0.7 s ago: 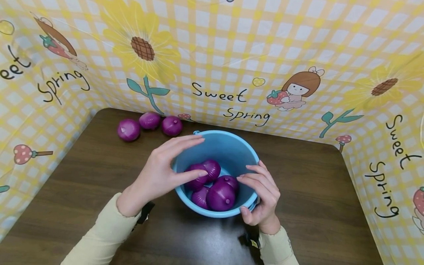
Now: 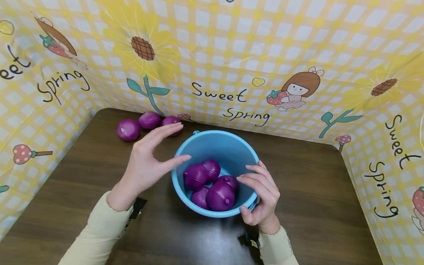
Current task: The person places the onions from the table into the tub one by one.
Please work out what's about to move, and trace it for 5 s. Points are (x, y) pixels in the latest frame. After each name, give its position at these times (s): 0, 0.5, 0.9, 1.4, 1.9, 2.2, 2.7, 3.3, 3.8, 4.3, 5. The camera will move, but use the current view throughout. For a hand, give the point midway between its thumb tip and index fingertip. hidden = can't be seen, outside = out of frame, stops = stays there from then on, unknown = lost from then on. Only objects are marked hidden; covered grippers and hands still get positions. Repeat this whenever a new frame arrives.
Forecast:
left hand: (178, 144) (167, 136) (158, 134) (155, 132) (145, 127) (139, 124) (129, 121) (125, 122) (123, 123) (123, 123) (128, 127)

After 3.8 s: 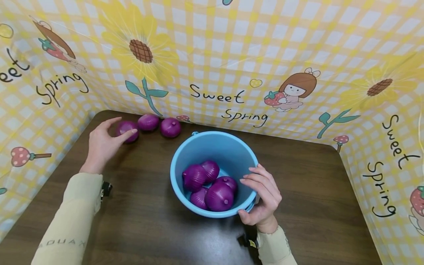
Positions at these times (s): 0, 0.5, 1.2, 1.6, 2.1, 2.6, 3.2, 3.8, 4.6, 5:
purple onion: (127, 132) (127, 132) (128, 130) (129, 131) (129, 130) (124, 128) (129, 124) (139, 125) (151, 127) (157, 127)
left hand: (123, 124) (122, 124) (127, 127) (128, 127) (128, 128) (124, 124) (129, 120) (138, 122) (151, 125) (156, 125)

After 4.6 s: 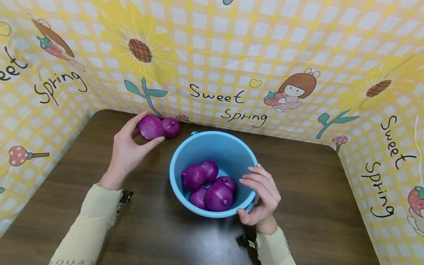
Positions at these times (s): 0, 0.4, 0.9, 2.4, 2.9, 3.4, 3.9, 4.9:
purple onion: (151, 128) (157, 128) (163, 128) (184, 138) (193, 142) (202, 148) (208, 151) (221, 160)
left hand: (150, 125) (155, 125) (162, 127) (179, 140) (186, 146) (196, 152) (201, 155) (216, 162)

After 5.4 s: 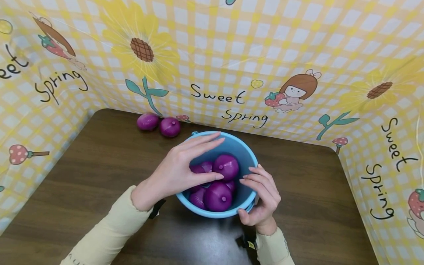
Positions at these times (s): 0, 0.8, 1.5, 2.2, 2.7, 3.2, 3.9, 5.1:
left hand: (215, 159) (201, 150) (188, 137) (176, 124) (169, 121) (166, 119) (169, 119) (166, 125)

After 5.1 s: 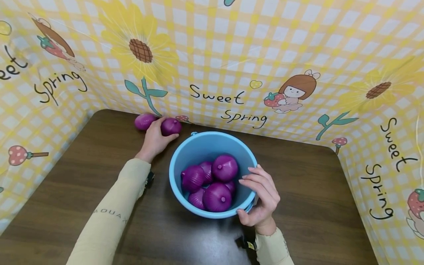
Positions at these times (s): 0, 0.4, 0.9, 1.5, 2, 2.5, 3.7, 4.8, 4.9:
purple onion: (171, 127) (172, 128) (170, 128) (167, 125) (165, 125) (166, 122) (172, 118) (177, 119) (178, 120)
left hand: (165, 125) (166, 126) (164, 124) (162, 123) (161, 122) (162, 118) (168, 116) (172, 120) (174, 120)

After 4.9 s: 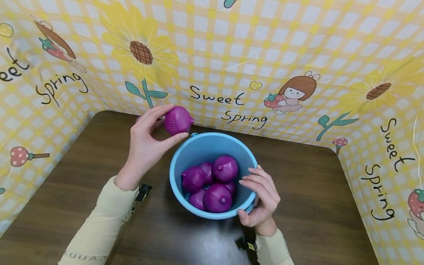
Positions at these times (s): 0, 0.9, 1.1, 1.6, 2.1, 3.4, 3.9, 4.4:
purple onion: (178, 121) (188, 130) (190, 132) (197, 142) (200, 147) (207, 157) stops
left hand: (174, 122) (183, 132) (185, 134) (193, 144) (198, 149) (183, 136) (172, 129) (160, 125)

